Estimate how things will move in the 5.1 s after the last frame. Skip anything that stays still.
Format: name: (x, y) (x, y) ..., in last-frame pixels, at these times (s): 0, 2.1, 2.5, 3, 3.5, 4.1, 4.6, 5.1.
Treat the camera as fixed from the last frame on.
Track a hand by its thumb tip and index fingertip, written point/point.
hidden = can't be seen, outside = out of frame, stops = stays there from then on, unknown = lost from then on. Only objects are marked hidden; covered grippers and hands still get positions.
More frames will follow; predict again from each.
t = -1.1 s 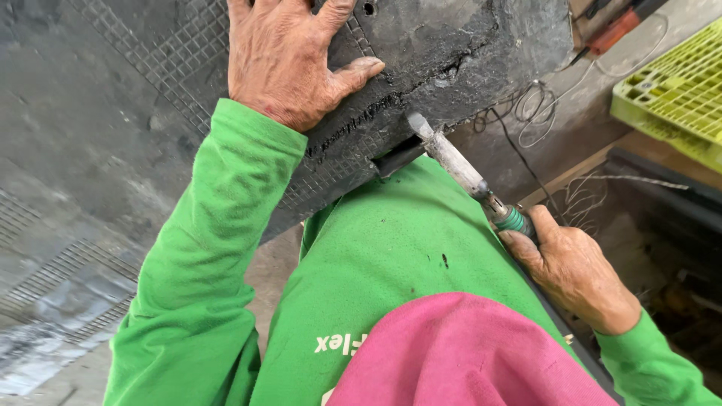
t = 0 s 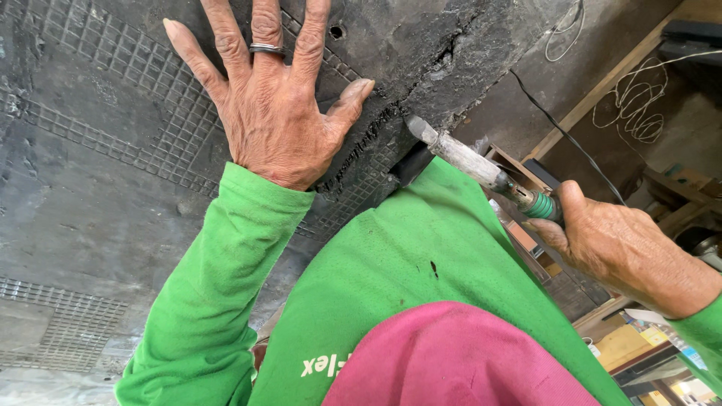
soldering iron with green and black handle: (502, 184) (527, 143) (522, 146) (516, 148) (528, 146) (531, 143) (527, 152) (526, 149)
left hand: (370, 84)/outside (375, 153)/(333, 147) (480, 214)/(466, 209) (520, 196)/(505, 170) (395, 200)/(395, 159) (395, 200)/(393, 165) (423, 205)/(389, 216) (406, 170)/(377, 194)
right hand: (533, 230)/(570, 211) (575, 184)/(569, 161) (568, 183)/(566, 156) (568, 188)/(566, 154) (585, 178)/(570, 143) (587, 175)/(573, 136) (582, 187)/(568, 148) (581, 184)/(568, 145)

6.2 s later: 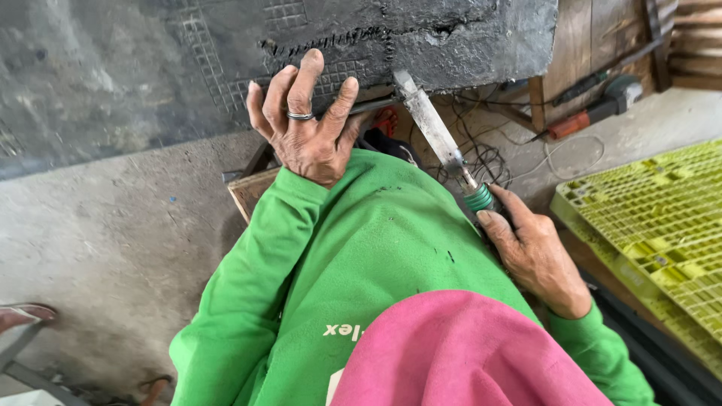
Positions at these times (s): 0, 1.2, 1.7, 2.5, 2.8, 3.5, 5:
soldering iron with green and black handle: (457, 167) (457, 167) (451, 169) (439, 178) (441, 195) (446, 198) (479, 147)
left hand: (364, 116)/(358, 79) (363, 111)/(342, 54) (346, 124)/(347, 56) (356, 119)/(360, 66) (353, 124)/(363, 71) (356, 122)/(362, 71) (349, 128)/(349, 71)
right hand: (483, 214)/(488, 187) (480, 205)/(487, 179) (475, 215)/(486, 189) (455, 224)/(462, 203) (455, 245)/(462, 228) (460, 243)/(472, 222) (515, 184)/(514, 151)

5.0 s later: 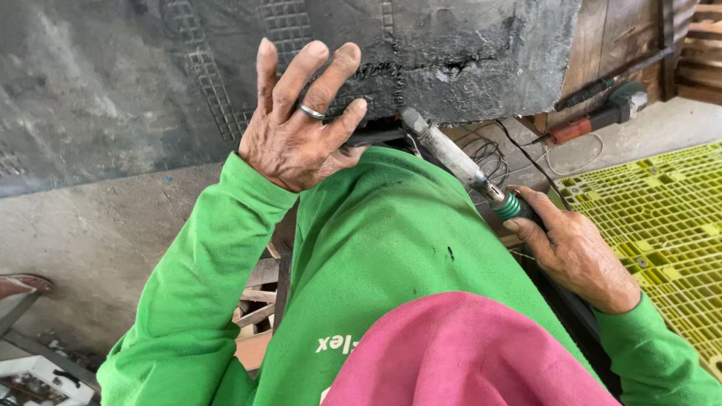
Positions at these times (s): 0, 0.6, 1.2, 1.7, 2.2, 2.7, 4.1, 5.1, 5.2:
soldering iron with green and black handle: (479, 184) (475, 187) (472, 188) (471, 200) (470, 201) (482, 191) (480, 189) (480, 200) (482, 198)
left hand: (353, 159)/(356, 110) (353, 156)/(362, 114) (355, 157)/(365, 113) (355, 155)/(362, 112) (354, 158)/(362, 111) (352, 157)/(362, 111) (357, 158)/(364, 113) (362, 149)/(370, 86) (361, 150)/(370, 86)
right hand: (511, 227)/(512, 191) (503, 229)/(509, 195) (501, 226)/(506, 193) (492, 246)/(497, 224) (493, 245)/(502, 218) (508, 237)/(526, 207) (505, 229)/(522, 199) (505, 240)/(517, 216) (505, 239)/(519, 211)

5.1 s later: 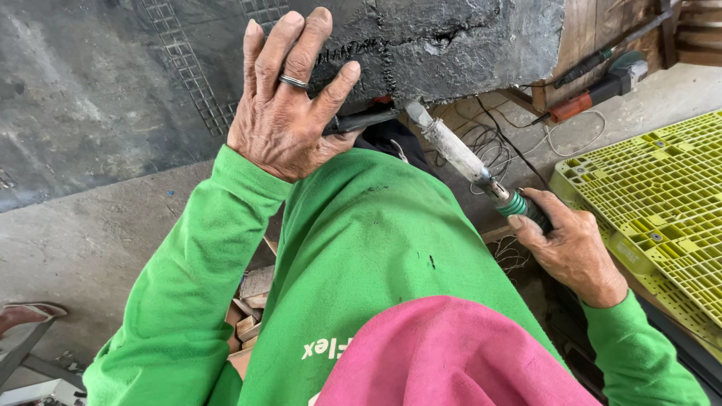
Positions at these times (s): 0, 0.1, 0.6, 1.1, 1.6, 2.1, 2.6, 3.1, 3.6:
soldering iron with green and black handle: (484, 179) (485, 177) (498, 160) (510, 165) (490, 166) (497, 165) (480, 181) (464, 180) (458, 201)
left hand: (357, 135)/(359, 66) (356, 136)/(359, 66) (361, 141)/(354, 62) (347, 139)/(336, 60) (343, 138)/(333, 65) (356, 136)/(336, 55) (361, 125)/(345, 52) (368, 125)/(348, 42) (361, 126)/(343, 47)
right hand: (513, 218)/(524, 192) (514, 217)/(525, 188) (535, 195)/(546, 157) (536, 200)/(538, 179) (522, 200)/(526, 175) (535, 201)/(541, 170) (505, 220)/(518, 183) (490, 218)/(499, 194) (474, 238)/(485, 217)

